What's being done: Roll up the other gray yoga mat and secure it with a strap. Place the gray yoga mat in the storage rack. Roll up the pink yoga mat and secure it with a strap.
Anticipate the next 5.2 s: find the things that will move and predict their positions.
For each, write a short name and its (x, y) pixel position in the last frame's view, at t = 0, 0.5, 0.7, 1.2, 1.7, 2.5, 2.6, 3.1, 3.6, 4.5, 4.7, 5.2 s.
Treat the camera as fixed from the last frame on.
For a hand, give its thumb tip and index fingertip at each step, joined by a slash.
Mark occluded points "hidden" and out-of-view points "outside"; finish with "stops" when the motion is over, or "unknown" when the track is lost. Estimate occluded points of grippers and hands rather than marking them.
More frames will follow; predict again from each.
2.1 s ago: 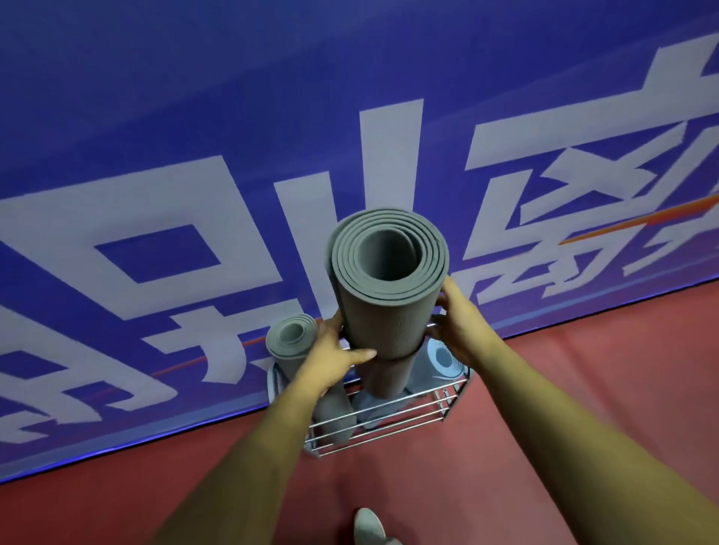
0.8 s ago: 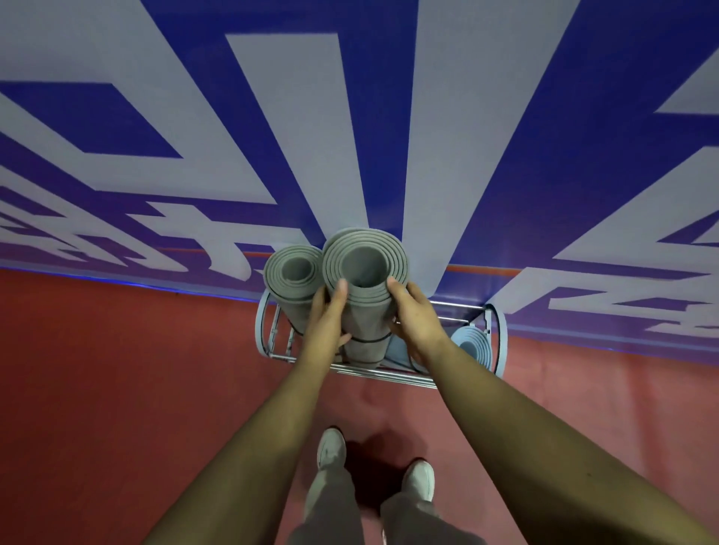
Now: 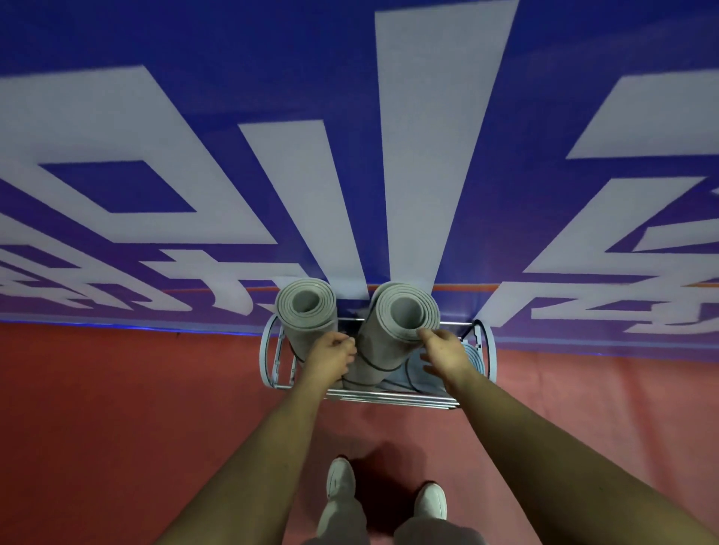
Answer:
left hand: (350, 340)/(352, 341) (344, 319)/(349, 324) (337, 340)/(341, 348) outside outside unknown
right hand: (418, 327)/(415, 341) (446, 331)/(441, 345) (428, 371)/(430, 384) outside outside unknown

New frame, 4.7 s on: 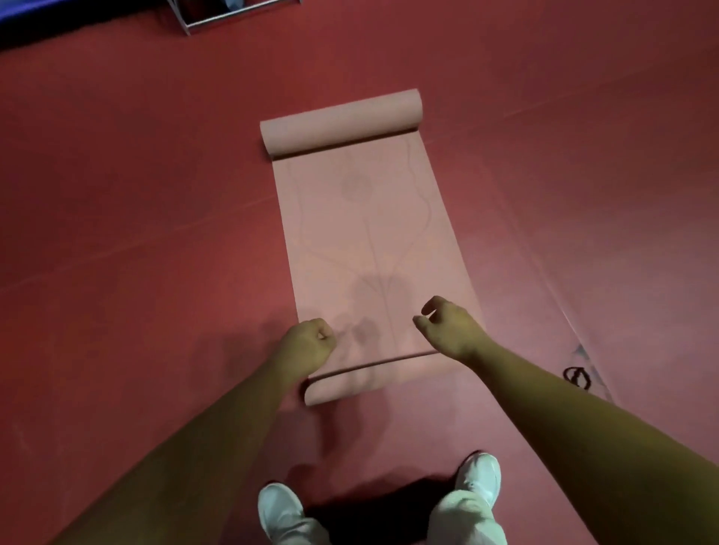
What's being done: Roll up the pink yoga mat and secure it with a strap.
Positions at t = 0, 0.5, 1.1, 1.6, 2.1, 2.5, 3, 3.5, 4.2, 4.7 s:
pink yoga mat: (368, 242) (368, 242) (378, 297) (383, 305) (384, 307) (387, 309) (385, 322) stops
left hand: (329, 342)/(332, 347) (356, 359)/(352, 352) (351, 384)/(365, 372) (365, 400)/(363, 397) (363, 430)/(363, 411) (356, 421)/(361, 409) (349, 413)/(357, 410) (360, 419)/(362, 410) (345, 417)/(351, 400) (355, 422)/(346, 403)
right hand: (417, 315)/(423, 312) (391, 359)/(390, 341) (398, 370)/(402, 370) (421, 376)/(426, 374) (427, 395)/(429, 384) (437, 394)/(427, 381) (434, 404)/(432, 405) (439, 411)/(434, 398) (442, 400)/(445, 397) (431, 389)/(432, 377)

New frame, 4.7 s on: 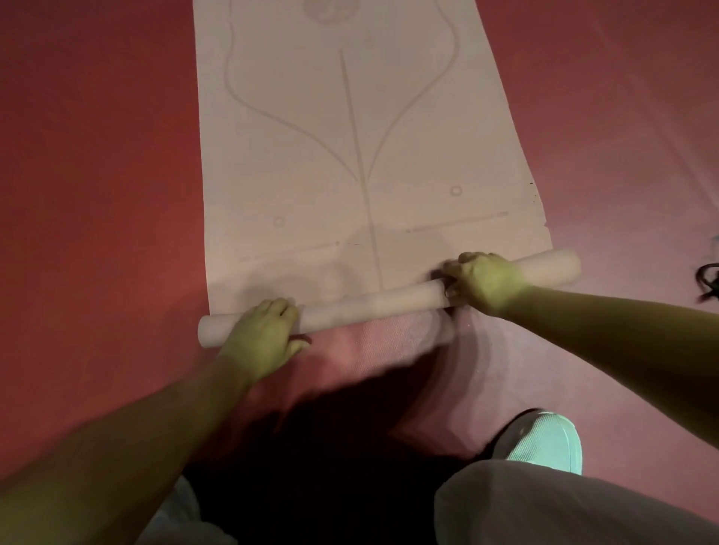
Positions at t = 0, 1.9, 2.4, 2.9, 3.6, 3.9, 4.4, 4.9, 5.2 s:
pink yoga mat: (362, 169) (357, 149) (358, 177) (358, 173) (357, 166) (356, 159) (369, 196) (371, 182) (373, 184)
right hand: (446, 294)/(448, 275) (436, 272)/(425, 255) (432, 309)/(427, 272) (431, 341)/(453, 310) (417, 298)/(431, 254) (410, 268)/(414, 233) (429, 337)/(417, 309) (418, 290)/(417, 266) (425, 312)/(437, 283)

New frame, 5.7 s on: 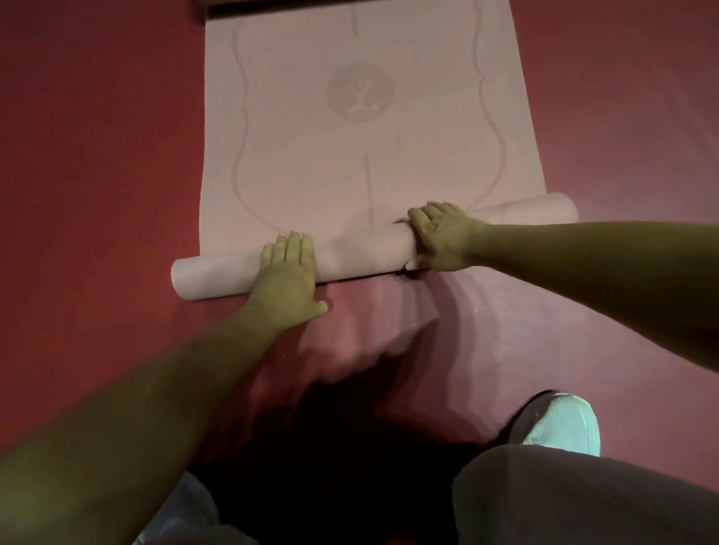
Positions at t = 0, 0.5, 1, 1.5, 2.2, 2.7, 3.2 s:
pink yoga mat: (368, 163) (373, 163) (388, 194) (383, 177) (387, 209) (381, 208) (377, 198)
left hand: (325, 304)/(301, 239) (312, 307)/(322, 256) (329, 363)/(339, 315) (335, 290)/(327, 271) (352, 366)/(347, 315) (334, 320)/(339, 265) (349, 329)/(329, 249)
right hand: (403, 266)/(411, 218) (436, 291)/(438, 226) (449, 335)/(443, 279) (428, 239)/(455, 219) (455, 326)/(463, 261) (442, 274)/(449, 219) (414, 259)/(439, 221)

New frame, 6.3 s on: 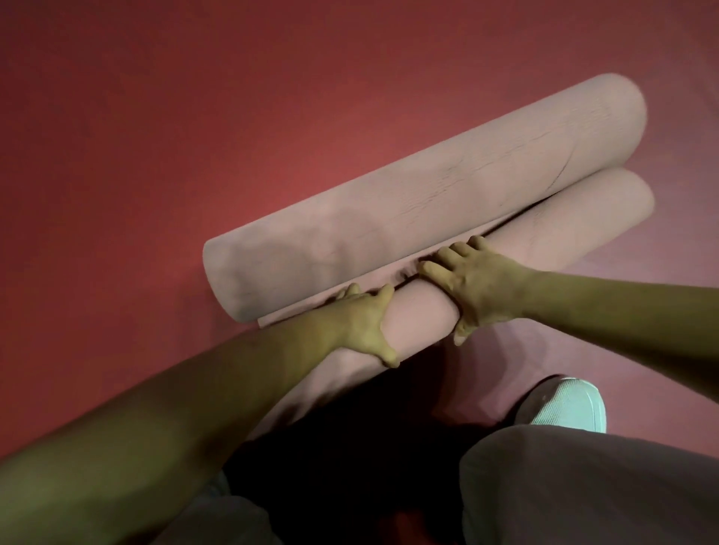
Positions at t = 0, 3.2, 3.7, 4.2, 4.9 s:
pink yoga mat: hidden (409, 225) (410, 238) (410, 251) (405, 223)

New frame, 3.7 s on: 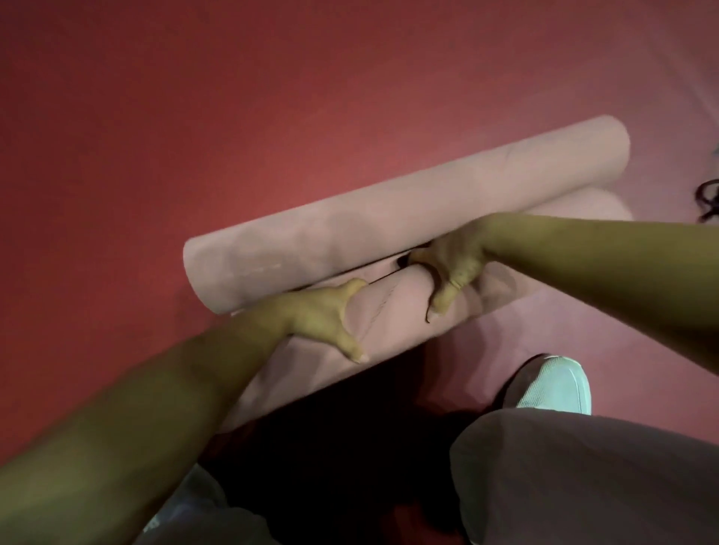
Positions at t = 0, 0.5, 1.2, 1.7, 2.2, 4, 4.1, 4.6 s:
pink yoga mat: (381, 233) (383, 245) (375, 218) (380, 229) (385, 240) (398, 242) (399, 221) (404, 215)

